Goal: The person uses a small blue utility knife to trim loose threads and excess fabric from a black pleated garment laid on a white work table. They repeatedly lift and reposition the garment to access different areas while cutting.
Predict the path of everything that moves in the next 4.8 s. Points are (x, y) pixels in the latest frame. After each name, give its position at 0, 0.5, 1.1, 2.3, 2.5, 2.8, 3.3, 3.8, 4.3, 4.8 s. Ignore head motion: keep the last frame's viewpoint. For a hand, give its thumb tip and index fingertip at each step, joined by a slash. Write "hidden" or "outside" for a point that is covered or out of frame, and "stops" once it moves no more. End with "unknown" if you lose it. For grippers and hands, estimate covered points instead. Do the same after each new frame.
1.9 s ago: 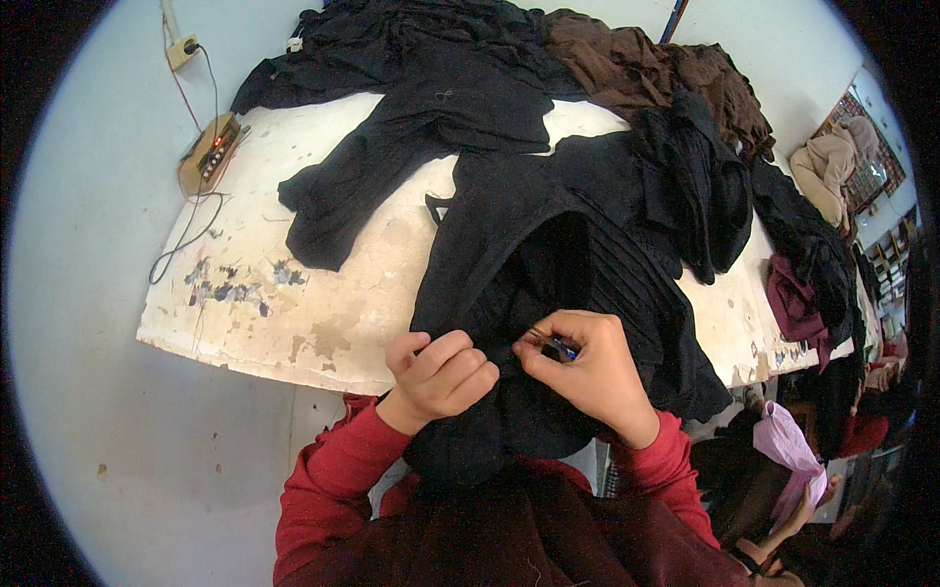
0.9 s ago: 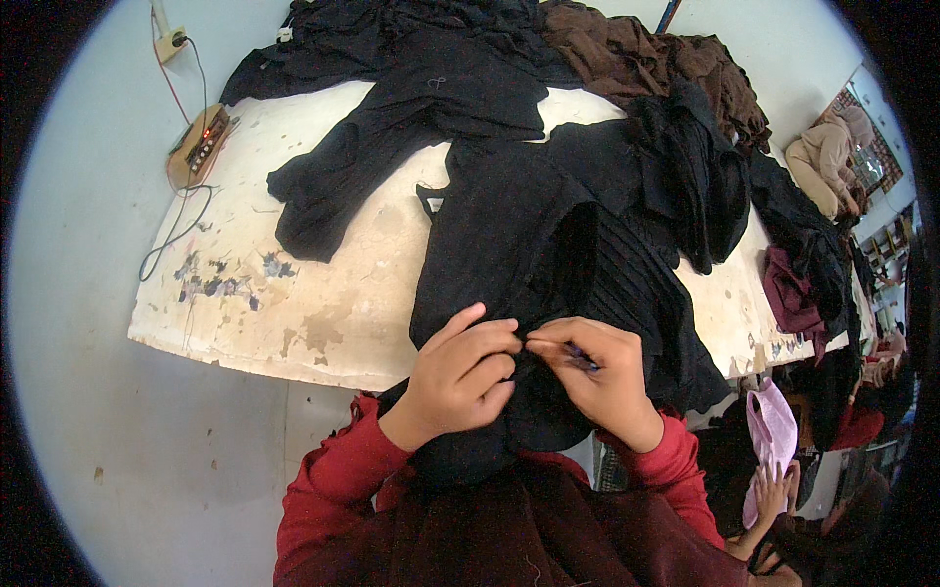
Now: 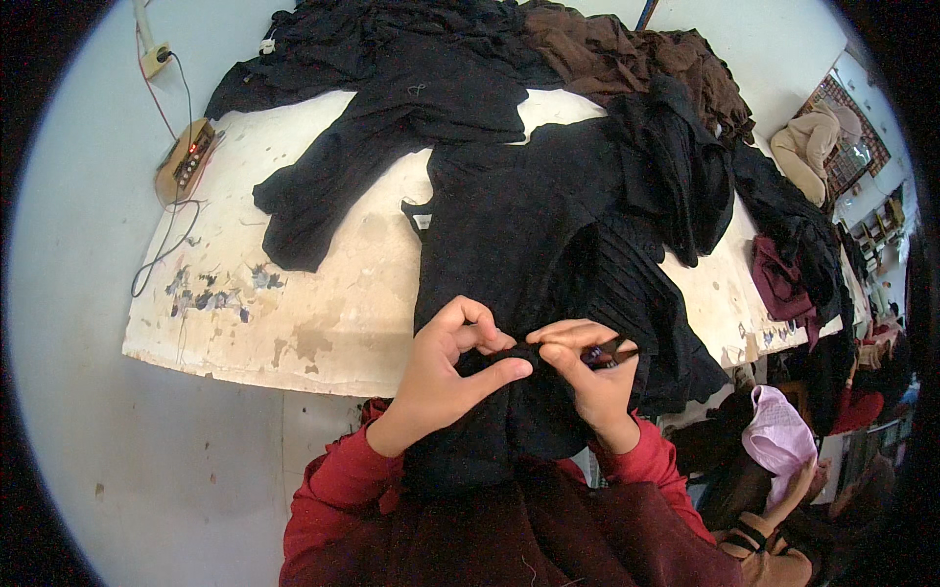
small blue thread snips: (605, 357) (606, 332) (577, 343) (581, 336) (604, 306) (639, 302) (542, 397) (747, 280) (586, 340) (632, 344)
black pleated garment: (538, 279) (540, 277) (536, 278) (537, 280) (536, 279) (540, 283) (540, 295) (515, 269) (468, 285) (487, 285)
left hand: (524, 366)/(496, 331) (529, 372)/(540, 344) (528, 364)/(541, 314) (524, 374)/(538, 312) (523, 376)/(528, 307) (330, 241)/(247, 219) (442, 321)/(445, 299) outside/(263, 1) (441, 371)/(409, 295) (480, 367)/(465, 331)
right hand: (539, 351)/(541, 343) (541, 327)/(546, 315) (551, 358)/(557, 334) (554, 352)/(556, 334) (575, 327)/(572, 298) (604, 313)/(606, 285) (500, 412)/(510, 401) (682, 280)/(723, 233) (561, 346)/(572, 288) (594, 347)/(602, 311)

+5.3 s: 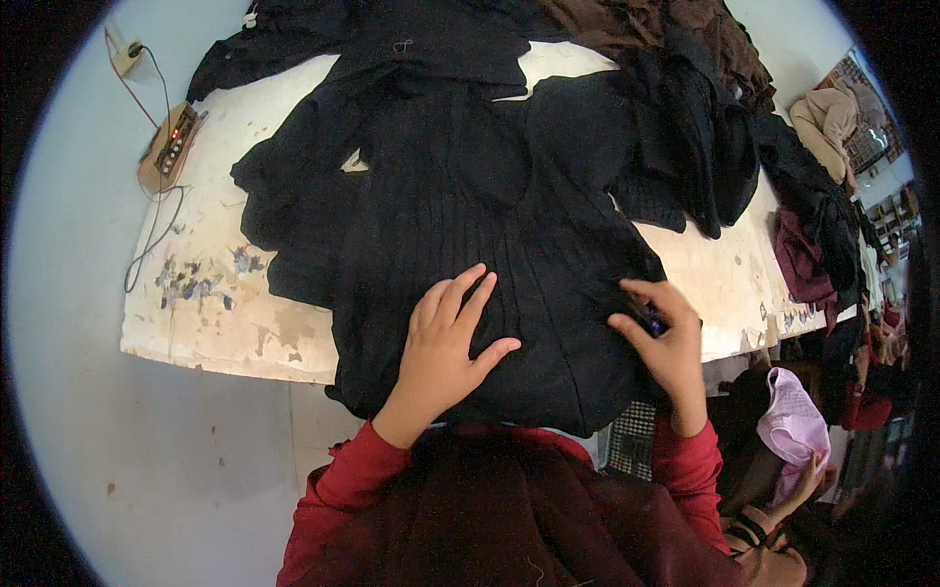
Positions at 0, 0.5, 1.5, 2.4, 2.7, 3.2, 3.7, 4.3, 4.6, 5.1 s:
small blue thread snips: (649, 318) (558, 420) (573, 394) (569, 326) (554, 344) (553, 344) (539, 353) (545, 367) (545, 351) (555, 357)
black pleated garment: (482, 252) (477, 256) (485, 273) (481, 265) stops
left hand: (507, 339)/(491, 280) (461, 427)/(473, 421) (489, 356)/(523, 357) (500, 376)/(526, 374) (508, 385)/(527, 367) (509, 389)/(521, 366) (507, 400)/(461, 351) (496, 408)/(468, 358) (480, 391)/(508, 364) (478, 391)/(495, 359)
right hand: (614, 319)/(627, 283) (528, 437)/(529, 409) (534, 419)/(544, 354) (539, 338)/(547, 312) (534, 354)/(541, 327) (533, 354)/(542, 333) (520, 366)/(526, 340) (489, 370)/(505, 366) (508, 365)/(506, 369) (528, 369)/(537, 340)

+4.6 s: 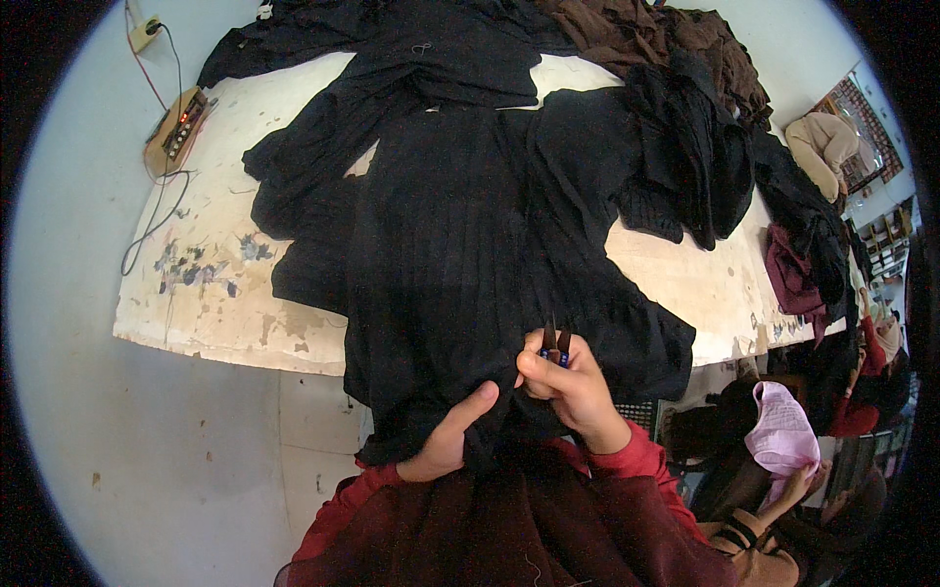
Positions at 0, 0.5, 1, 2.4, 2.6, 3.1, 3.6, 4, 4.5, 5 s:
small blue thread snips: (554, 346) (563, 352) (570, 348) (542, 354) (541, 355) (550, 352) (528, 349) (534, 428) (538, 387) (546, 360)
left hand: (488, 386)/(514, 361) (484, 387)/(499, 357) (489, 385)/(496, 357) (479, 394)/(442, 349) (501, 394)/(418, 351) (476, 386)/(440, 353) (478, 380)/(439, 352) (486, 394)/(457, 355) (468, 404)/(477, 378) (481, 408)/(462, 368)
right hand: (518, 359)/(514, 363) (537, 364)/(546, 336) (541, 356)/(552, 331) (522, 365)/(532, 341) (525, 363)/(535, 341) (525, 363)/(535, 337) (512, 359)/(521, 338) (495, 449)/(477, 398) (512, 417)/(513, 368) (526, 370)/(534, 343)

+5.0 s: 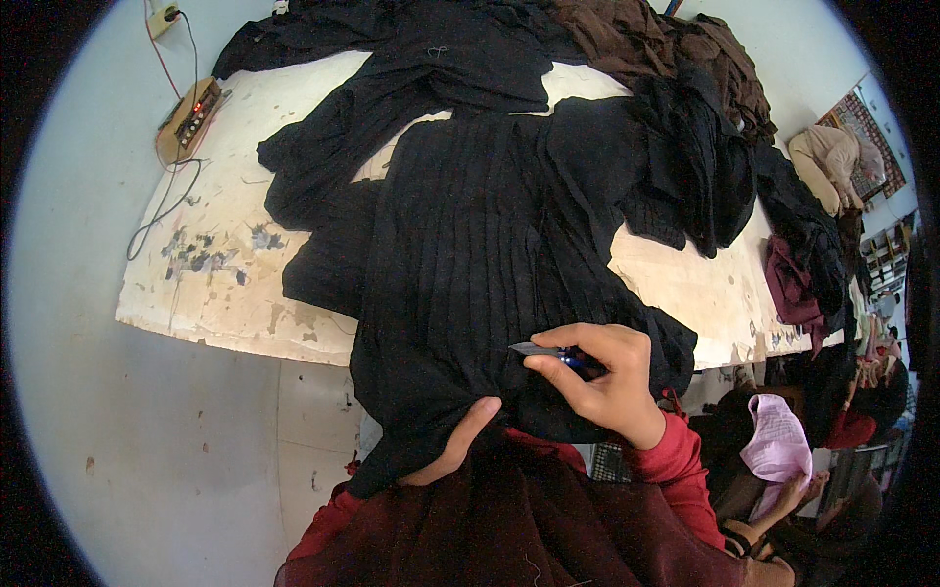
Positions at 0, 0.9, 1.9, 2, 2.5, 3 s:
small blue thread snips: (554, 355) (548, 352) (551, 372) (532, 375) (547, 362) (537, 370)
left hand: (487, 403)/(469, 364) (491, 406)/(475, 358) (459, 370)/(476, 345) (461, 371)/(477, 346) (465, 370)/(491, 351) (466, 375)/(492, 358)
right hand: (533, 364)/(542, 339) (521, 362)/(531, 333) (499, 379)/(511, 338) (490, 378)/(501, 345) (515, 379)/(525, 336) (508, 384)/(519, 354)

